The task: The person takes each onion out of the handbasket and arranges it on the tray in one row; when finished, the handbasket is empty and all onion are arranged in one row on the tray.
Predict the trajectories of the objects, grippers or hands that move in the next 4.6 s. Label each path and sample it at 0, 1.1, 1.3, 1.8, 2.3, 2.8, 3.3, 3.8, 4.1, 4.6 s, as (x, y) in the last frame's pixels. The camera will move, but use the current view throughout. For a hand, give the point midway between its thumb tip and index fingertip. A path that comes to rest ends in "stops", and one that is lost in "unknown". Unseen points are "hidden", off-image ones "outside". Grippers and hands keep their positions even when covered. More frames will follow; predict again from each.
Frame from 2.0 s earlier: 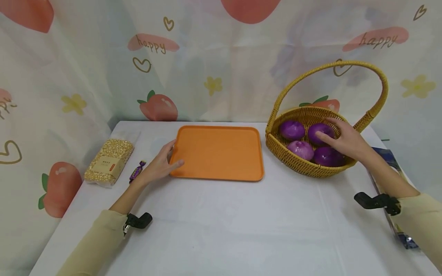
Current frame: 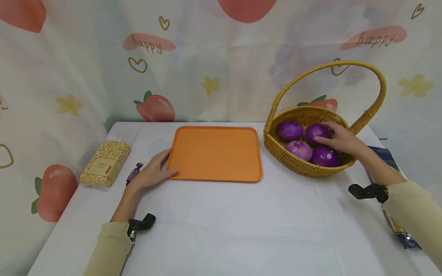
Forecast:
purple onion: (318, 134) (317, 135) (317, 135) (317, 134) (315, 133) (315, 132) (314, 131) (316, 129) (317, 127) (320, 124)

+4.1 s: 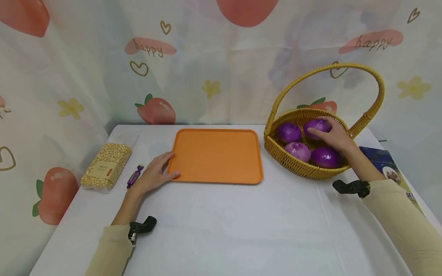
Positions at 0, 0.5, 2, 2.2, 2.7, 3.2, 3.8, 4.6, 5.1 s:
purple onion: (317, 129) (320, 126) (307, 132) (305, 133) (301, 136) (295, 139) (290, 140) (280, 144) (270, 145)
right hand: (321, 122) (322, 119) (309, 124) (308, 125) (304, 129) (297, 133) (290, 135) (281, 138) (270, 138)

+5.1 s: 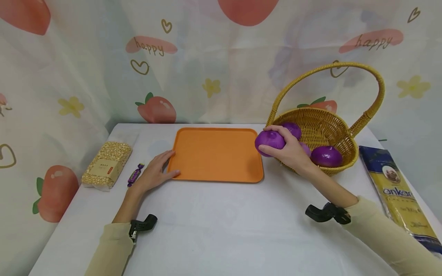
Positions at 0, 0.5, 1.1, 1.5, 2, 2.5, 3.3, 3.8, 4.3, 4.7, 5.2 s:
purple onion: (270, 143) (261, 142) (255, 141) (248, 139) (239, 137) (232, 136) (223, 132) (217, 131) (210, 129) (210, 130) (202, 128)
right hand: (270, 137) (261, 137) (255, 136) (248, 134) (240, 131) (233, 130) (225, 127) (219, 125) (213, 124) (212, 124) (205, 124)

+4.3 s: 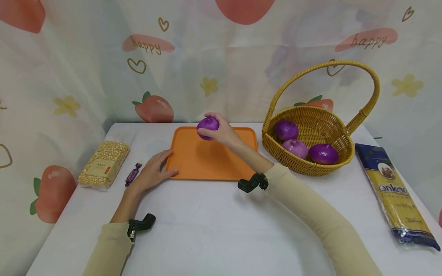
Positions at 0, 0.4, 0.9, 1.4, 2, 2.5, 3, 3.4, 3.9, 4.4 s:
purple onion: (208, 128) (208, 129) (200, 127) (197, 124) (198, 127) (198, 129) stops
right hand: (211, 123) (209, 123) (203, 123) (200, 120) (201, 123) (201, 126) (199, 128) stops

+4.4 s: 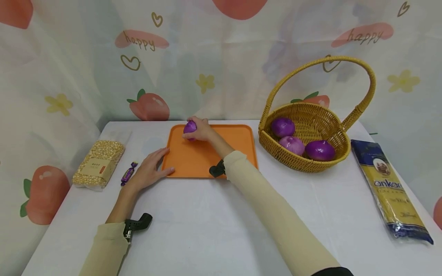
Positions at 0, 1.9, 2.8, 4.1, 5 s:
right hand: (194, 128) (200, 125) (210, 116) (216, 123) (226, 131)

